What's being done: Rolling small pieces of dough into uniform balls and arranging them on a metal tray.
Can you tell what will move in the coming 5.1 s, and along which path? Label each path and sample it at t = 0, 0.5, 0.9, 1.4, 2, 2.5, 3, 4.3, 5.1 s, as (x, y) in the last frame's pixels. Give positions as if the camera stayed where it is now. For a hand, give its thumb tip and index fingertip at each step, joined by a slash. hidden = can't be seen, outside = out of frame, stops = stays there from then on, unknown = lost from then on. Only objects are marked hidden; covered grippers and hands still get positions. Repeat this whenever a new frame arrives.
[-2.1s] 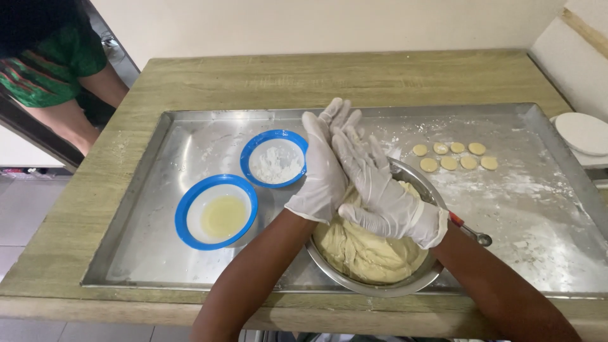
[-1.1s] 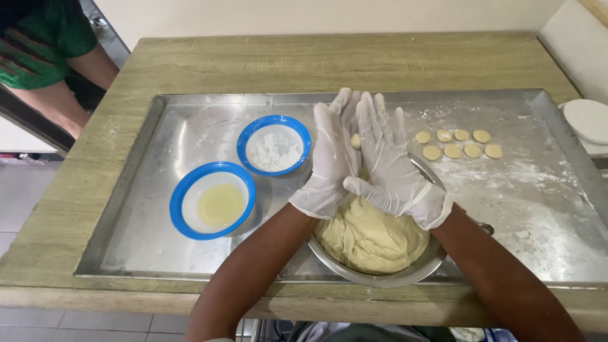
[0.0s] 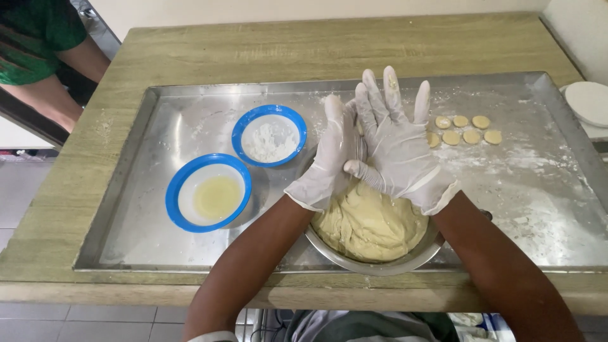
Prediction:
small pale yellow dough ball: (359, 127) (338, 126) (346, 126) (355, 126) hidden hidden hidden hidden hidden
left hand: (330, 96)/(373, 85) (294, 97)/(327, 82) (304, 97)/(324, 79) (333, 100)/(349, 81) (304, 99)/(307, 70) (363, 116)/(369, 70) (425, 168)/(403, 89) (428, 178)/(396, 91) (385, 118)/(385, 74)
right hand: (337, 168)/(354, 87) (346, 152)/(341, 115) (350, 145)/(338, 124) (357, 122)/(355, 116) (346, 191)/(335, 119) (401, 180)/(381, 84) (456, 114)/(386, 79) (452, 96)/(383, 77) (454, 106)/(376, 74)

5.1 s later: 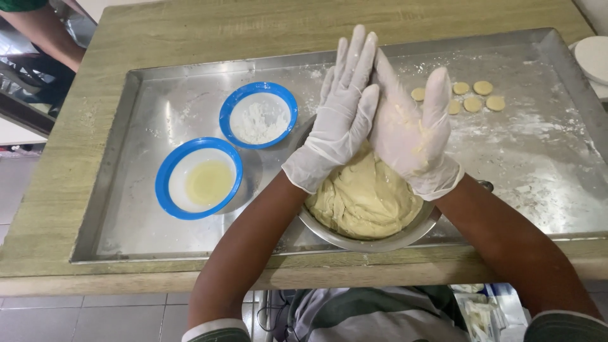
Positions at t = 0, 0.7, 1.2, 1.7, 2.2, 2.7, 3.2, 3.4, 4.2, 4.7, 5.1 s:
small pale yellow dough ball: hidden hidden hidden hidden hidden (369, 106) hidden hidden hidden (345, 109) (358, 90)
left hand: (373, 89)/(372, 39) (372, 100)/(342, 35) (368, 94)/(357, 45) (426, 165)/(416, 75) (345, 75)/(322, 19) (364, 85)/(361, 30) (399, 145)/(410, 61) (402, 133)/(396, 44) (377, 97)/(374, 43) (377, 99)/(327, 22) (346, 73)/(345, 32)
right hand: (446, 70)/(360, 39) (404, 74)/(319, 91) (437, 70)/(364, 45) (450, 56)/(382, 39) (394, 81)/(319, 75) (423, 74)/(333, 62) (402, 120)/(412, 61) (402, 99)/(350, 56) (448, 71)/(370, 38) (412, 82)/(316, 77) (439, 88)/(365, 46)

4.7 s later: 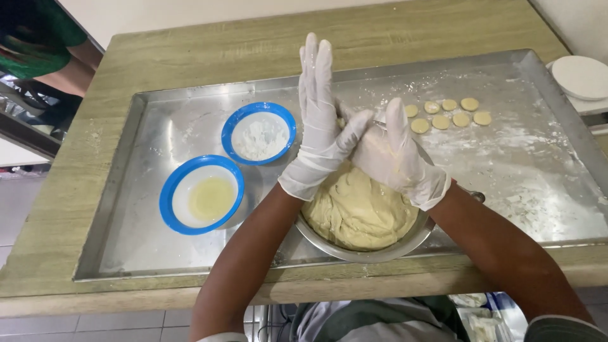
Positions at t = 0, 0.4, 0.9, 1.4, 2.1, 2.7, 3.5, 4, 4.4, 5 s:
small pale yellow dough ball: (341, 123) (353, 106) (342, 112) (332, 119) hidden hidden (369, 112) (373, 113) (377, 113) hidden
left hand: (370, 114)/(322, 46) (341, 91)/(339, 55) (399, 146)/(376, 72) (317, 84)/(290, 52) (329, 92)/(298, 50) (399, 146)/(383, 77) (375, 118)/(365, 64) (338, 91)/(306, 43) (389, 130)/(378, 69) (337, 89)/(310, 45)
right hand: (400, 98)/(313, 95) (425, 103)/(357, 67) (430, 91)/(372, 61) (394, 100)/(326, 90) (369, 120)/(312, 103) (420, 83)/(348, 66) (443, 94)/(371, 57) (397, 102)/(317, 91) (447, 85)/(373, 52) (412, 99)/(327, 82)

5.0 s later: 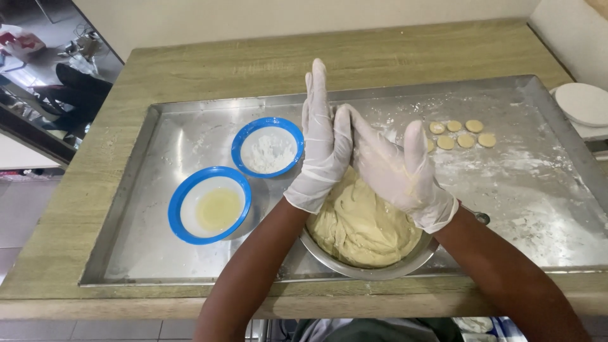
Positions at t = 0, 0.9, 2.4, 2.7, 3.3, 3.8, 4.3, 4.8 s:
left hand: (345, 110)/(321, 69) (342, 112)/(323, 68) (397, 157)/(385, 92) (353, 113)/(335, 65) (400, 158)/(391, 93) (358, 124)/(351, 74) (402, 160)/(384, 87) (364, 126)/(359, 77)
right hand: (417, 124)/(336, 104) (408, 118)/(331, 108) (417, 110)/(341, 103) (401, 112)/(324, 113) (437, 109)/(358, 89) (446, 108)/(357, 80) (437, 109)/(349, 96) (438, 117)/(354, 80)

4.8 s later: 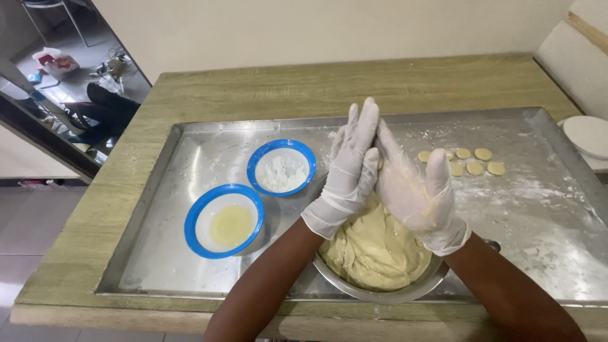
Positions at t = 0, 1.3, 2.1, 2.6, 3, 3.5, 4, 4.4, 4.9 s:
small pale yellow dough ball: (380, 163) (398, 157) hidden hidden hidden hidden hidden (392, 161) hidden
left hand: (375, 151)/(370, 106) (408, 183)/(398, 124) (377, 146)/(376, 110) (396, 167)/(390, 118) (362, 138)/(366, 106) (416, 192)/(416, 140) (364, 136)/(354, 102) (396, 170)/(393, 122) (368, 146)/(362, 106)
right hand: (444, 146)/(366, 109) (463, 140)/(390, 107) (442, 148)/(374, 116) (435, 142)/(358, 125) (428, 154)/(364, 124) (458, 129)/(399, 110) (429, 150)/(356, 125) (442, 141)/(375, 110) (446, 150)/(373, 120)

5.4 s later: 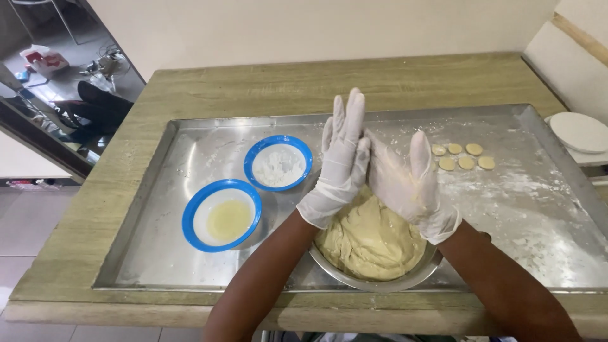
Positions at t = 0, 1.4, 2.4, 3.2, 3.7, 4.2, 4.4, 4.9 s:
small pale yellow dough ball: hidden hidden hidden (368, 151) hidden hidden hidden (354, 158)
left hand: (374, 140)/(361, 99) (371, 138)/(346, 92) (361, 137)/(349, 96) (363, 134)/(348, 91) (411, 167)/(392, 102) (396, 150)/(389, 100) (398, 155)/(388, 100) (335, 115)/(311, 80)
right hand: (431, 129)/(349, 118) (410, 139)/(334, 130) (426, 131)/(356, 121) (446, 138)/(369, 114) (425, 141)/(381, 131) (460, 137)/(378, 97) (446, 132)/(369, 111) (347, 172)/(338, 146)

